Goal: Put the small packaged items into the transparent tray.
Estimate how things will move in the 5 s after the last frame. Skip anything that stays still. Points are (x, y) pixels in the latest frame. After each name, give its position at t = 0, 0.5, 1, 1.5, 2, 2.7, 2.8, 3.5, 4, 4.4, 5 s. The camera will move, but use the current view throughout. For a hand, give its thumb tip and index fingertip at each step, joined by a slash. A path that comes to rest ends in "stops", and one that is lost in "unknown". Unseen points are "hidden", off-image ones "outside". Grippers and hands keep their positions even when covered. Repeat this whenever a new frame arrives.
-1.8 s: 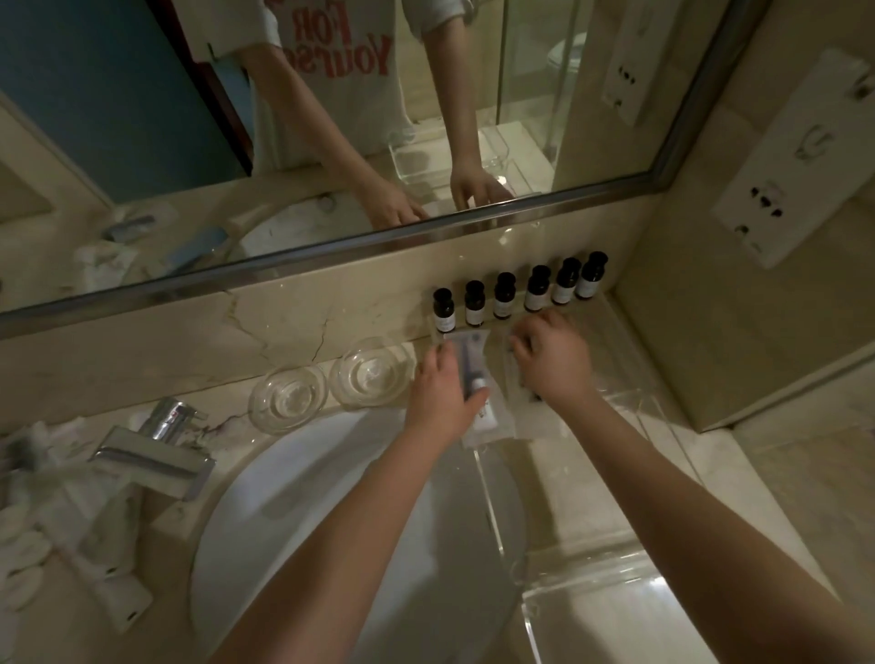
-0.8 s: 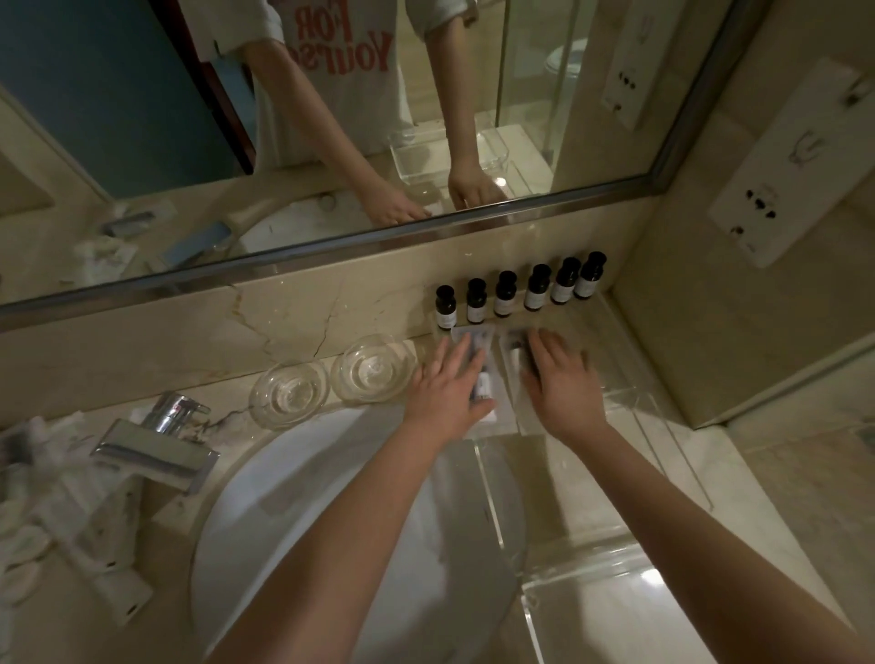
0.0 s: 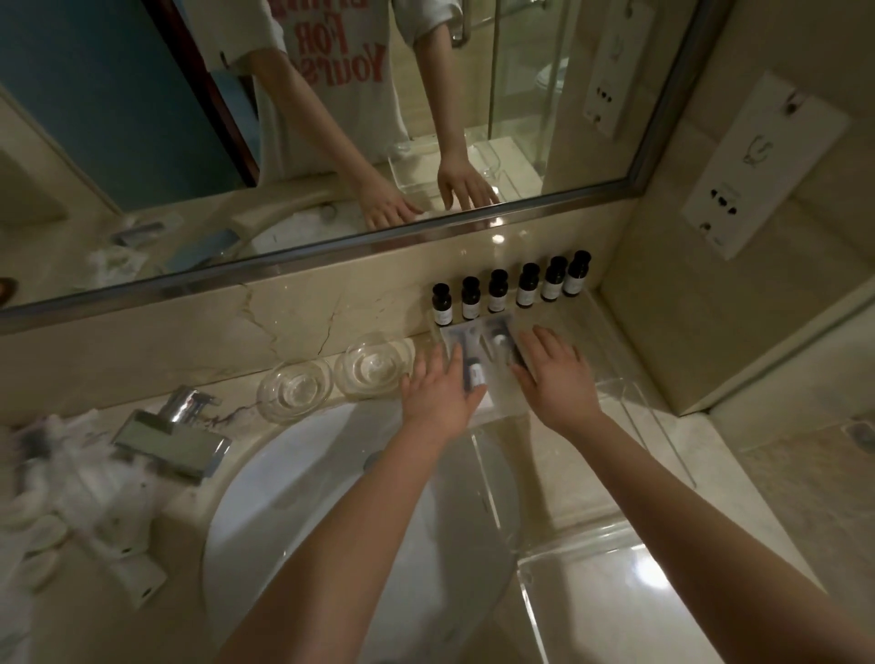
small frosted razor kit packet: hidden outside outside outside outside (87, 438) (86, 425) (92, 409) (52, 431) (213, 449) (515, 412)
small frosted razor kit packet: (33, 445) (33, 445) (33, 445) (33, 445) (33, 445) (33, 445) (35, 445) (56, 425) outside (130, 435) (408, 388)
left hand: (482, 380)/(455, 337) (336, 508)/(308, 456) outside outside outside outside outside (13, 452)/(11, 459) outside (46, 479)/(54, 461) (406, 407)/(399, 393)
right hand: (515, 362)/(520, 330) (396, 516)/(403, 472) outside/(101, 608) outside/(5, 659) outside (20, 509)/(21, 501) (21, 488)/(12, 488) (27, 448)/(22, 442) outside (161, 512)/(164, 495) (503, 455)/(501, 444)

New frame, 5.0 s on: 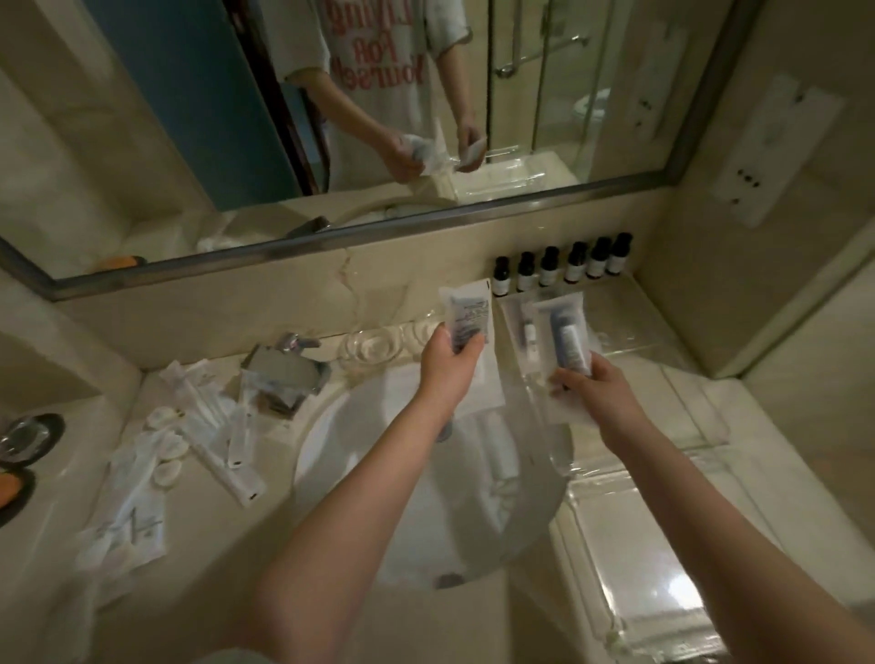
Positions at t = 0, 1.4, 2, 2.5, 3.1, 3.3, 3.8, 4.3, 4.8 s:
small frosted razor kit packet: (566, 349) (595, 306) (604, 296) (612, 287) (594, 302) (592, 301) (625, 304) stops
small frosted razor kit packet: (470, 340) (504, 311) (587, 281) (576, 291) (531, 297) (530, 298) (559, 309) (595, 315) (594, 312)
left hand: (479, 334)/(473, 326) (516, 299)/(511, 293) (595, 264)/(593, 276) (598, 262)/(595, 282) (534, 272)/(539, 272) (532, 274)/(539, 274) (561, 282)/(564, 283) (596, 296)/(583, 290) (617, 345)/(605, 310)
right hand: (557, 378)/(556, 368) (596, 317)/(598, 298) (593, 309)/(587, 301) (603, 317)/(603, 323) (583, 327)/(595, 302) (604, 318)/(599, 298) (632, 302)/(636, 304) (639, 304)/(643, 298) (641, 307)/(645, 306)

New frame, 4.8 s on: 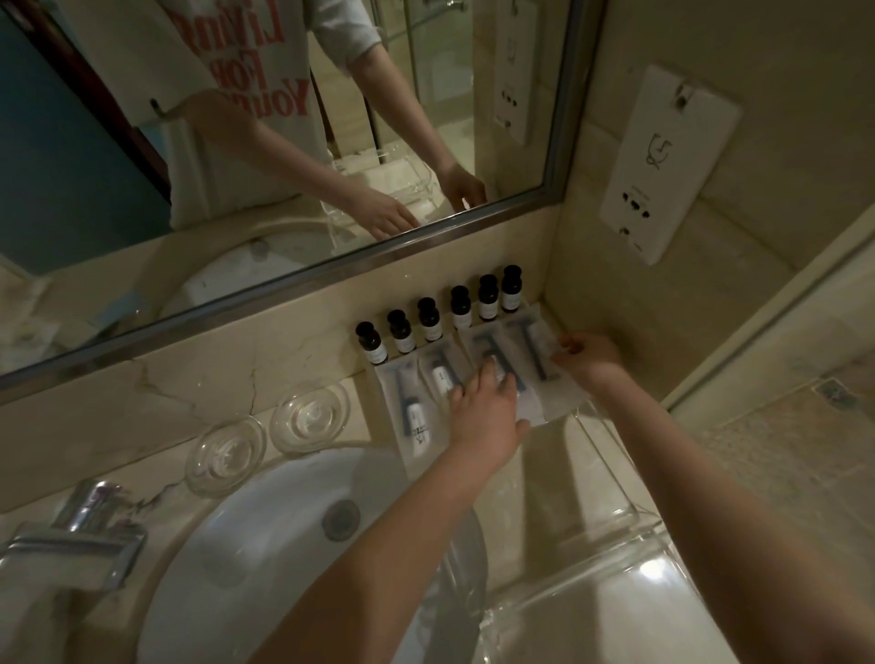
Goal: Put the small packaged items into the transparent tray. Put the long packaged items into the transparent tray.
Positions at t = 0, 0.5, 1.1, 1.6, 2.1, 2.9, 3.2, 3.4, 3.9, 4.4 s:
long white toiletry packet: hidden hidden hidden (15, 637) (15, 637) (2, 589) (29, 571) (29, 576) outside (102, 647)
left hand: (525, 414)/(507, 366) (468, 406)/(434, 365) (456, 409)/(416, 367) (315, 525)/(285, 469) outside outside outside outside outside outside
right hand: (550, 352)/(555, 345) (492, 381)/(497, 336) (491, 382)/(494, 334) (380, 509)/(381, 458) outside outside/(36, 591) (30, 637)/(67, 577) (43, 629)/(68, 606) outside outside

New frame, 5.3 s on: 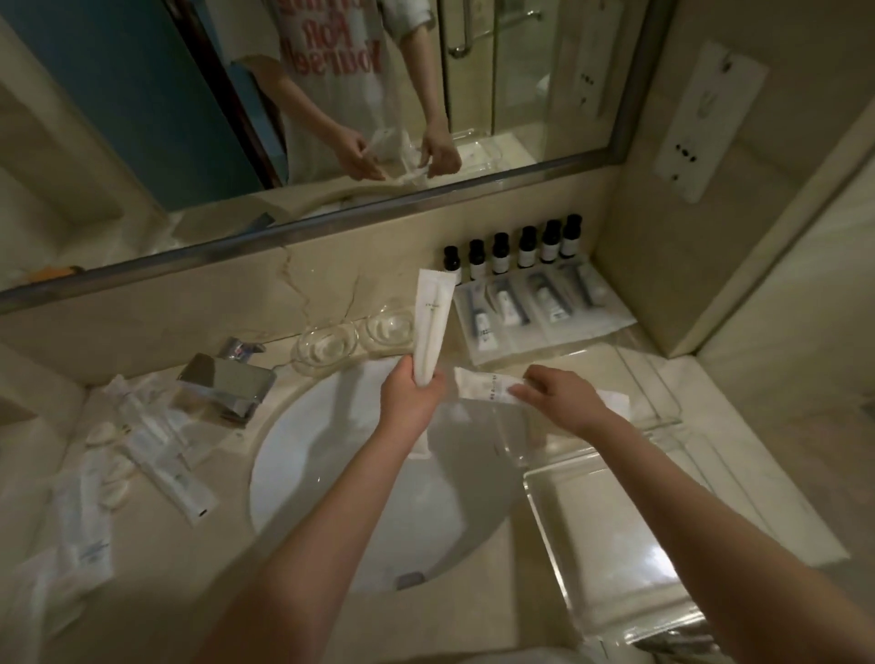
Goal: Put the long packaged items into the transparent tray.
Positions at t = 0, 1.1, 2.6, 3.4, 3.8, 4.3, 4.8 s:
long white toiletry packet: (533, 393) (548, 371) stops
long white toiletry packet: (428, 349) (432, 357) (563, 404) (554, 393) stops
left hand: (440, 371)/(435, 365) (444, 380)/(440, 374) (521, 406)/(513, 399) (506, 442)/(505, 429) (473, 394)/(467, 382) (285, 483)/(275, 467) (65, 581)/(48, 574)
right hand: (511, 386)/(529, 394) (546, 370)/(541, 366) (611, 382)/(631, 370) (588, 386)/(587, 380) (547, 390)/(548, 368) (346, 471)/(345, 439) (180, 522)/(185, 485)

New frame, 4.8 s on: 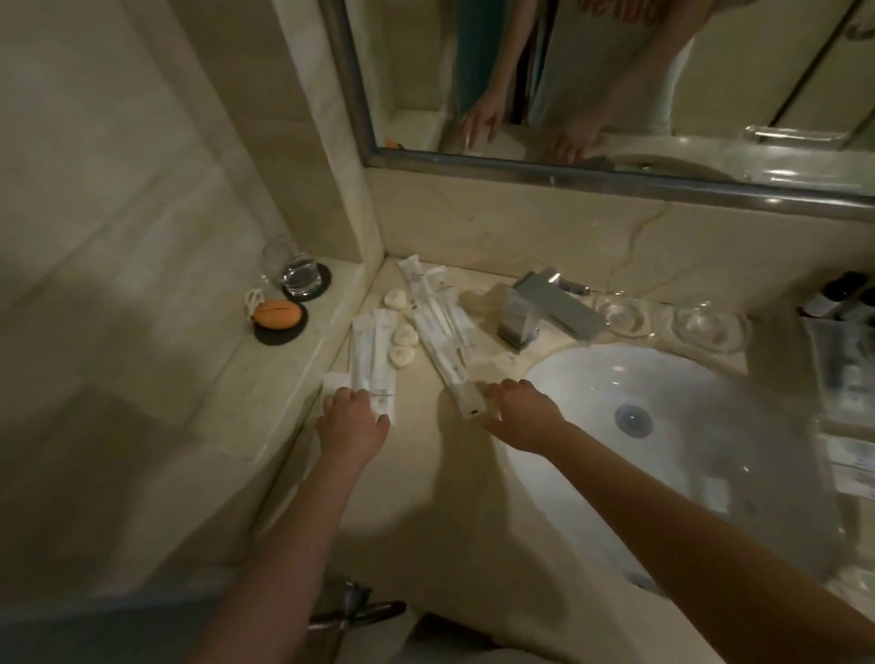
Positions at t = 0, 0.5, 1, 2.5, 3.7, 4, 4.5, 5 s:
long white toiletry packet: (448, 363) (440, 349) (436, 332) (792, 450) outside outside outside outside
long white toiletry packet: (362, 363) (362, 369) (369, 367) (787, 393) (834, 425) (868, 452) outside outside
left hand: (385, 413)/(366, 399) (375, 370)/(356, 365) (382, 364)/(364, 365) (789, 418)/(784, 408) (822, 444)/(795, 436) (840, 463)/(831, 450) outside outside
right hand: (483, 417)/(484, 385) (453, 384)/(463, 374) (457, 374)/(457, 374) (848, 478)/outside outside outside outside outside

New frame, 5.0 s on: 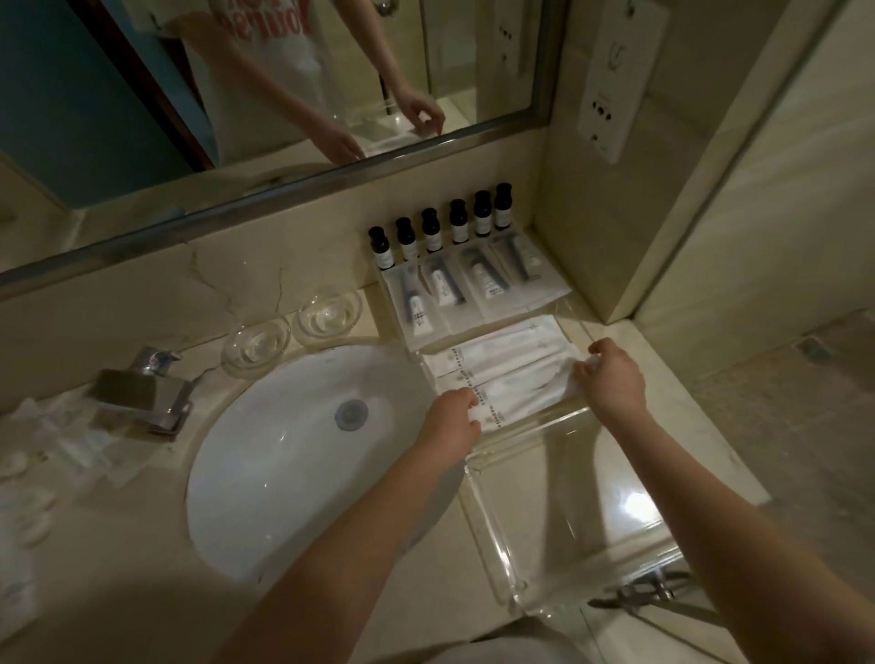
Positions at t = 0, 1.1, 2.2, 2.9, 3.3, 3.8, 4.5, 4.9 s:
long white toiletry packet: outside outside outside outside outside outside (65, 470) (292, 426)
long white toiletry packet: (14, 575) (14, 575) (14, 575) (14, 575) outside outside (151, 505) (296, 509)
left hand: (473, 418)/(473, 401) (462, 409)/(449, 372) (216, 495)/(202, 458) outside outside outside (91, 516)/(84, 520) (295, 482)/(265, 496)
right hand: (582, 363)/(594, 351) (510, 389)/(517, 349) (287, 481)/(284, 436) (35, 624)/(39, 579) outside/(14, 568) outside (142, 551)/(148, 547) (287, 424)/(270, 424)

